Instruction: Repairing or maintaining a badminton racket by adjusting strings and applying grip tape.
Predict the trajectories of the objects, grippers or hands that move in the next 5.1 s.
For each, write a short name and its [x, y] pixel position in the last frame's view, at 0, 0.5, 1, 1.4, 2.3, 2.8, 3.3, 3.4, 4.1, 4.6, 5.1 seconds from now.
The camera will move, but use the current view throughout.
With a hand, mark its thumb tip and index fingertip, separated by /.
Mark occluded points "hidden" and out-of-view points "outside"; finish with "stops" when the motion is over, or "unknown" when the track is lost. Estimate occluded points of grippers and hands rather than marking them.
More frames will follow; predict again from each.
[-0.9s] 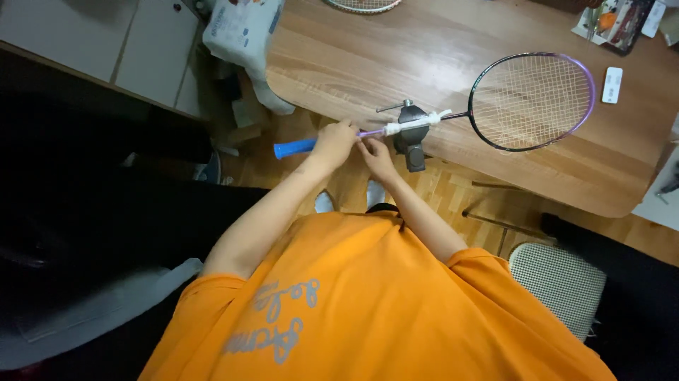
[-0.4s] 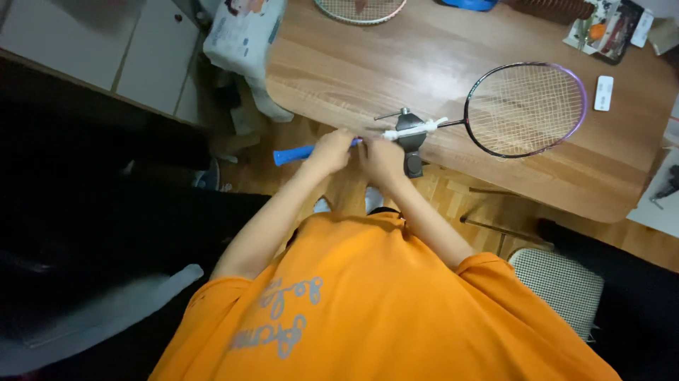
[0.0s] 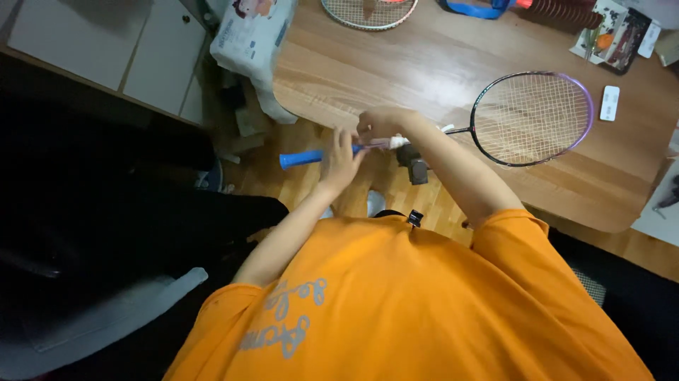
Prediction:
thin strip of grip finishing tape: [359, 138] [371, 134] [358, 153] [362, 154] [359, 152] [358, 147] [349, 134] [350, 134] [362, 123] [354, 136] [357, 140]
left hand: [365, 149]/[356, 135] [362, 148]/[363, 146] [363, 141]/[355, 132] [359, 141]/[359, 137] [363, 134]/[360, 135] [362, 136]/[354, 128] [346, 139]/[349, 132] [350, 142]/[349, 129] [359, 134]/[364, 127] [353, 138]/[354, 142] [351, 134]/[352, 140]
right hand: [362, 143]/[362, 138] [372, 135]/[372, 125] [356, 155]/[351, 161] [370, 153]/[368, 152] [365, 156]/[367, 161] [354, 153]/[355, 152] [361, 131]/[358, 124] [357, 130]/[360, 125] [371, 135]/[359, 127] [355, 147]/[351, 129] [353, 138]/[364, 139]

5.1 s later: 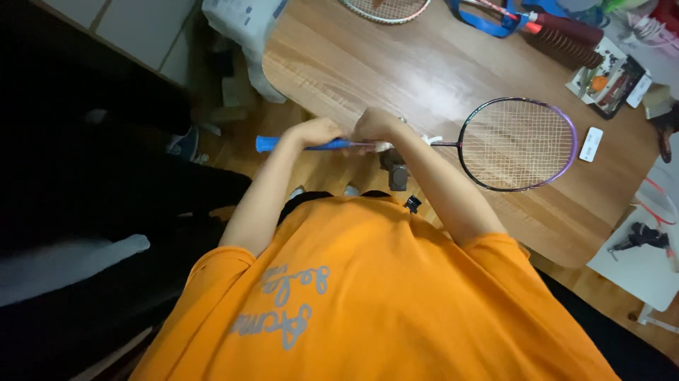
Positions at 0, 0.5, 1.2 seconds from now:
left hand: [346, 137]/[345, 142] [355, 148]/[350, 145] [346, 148]/[347, 146]
right hand: [349, 142]/[359, 145] [351, 156]/[357, 161] [387, 165]/[383, 158]

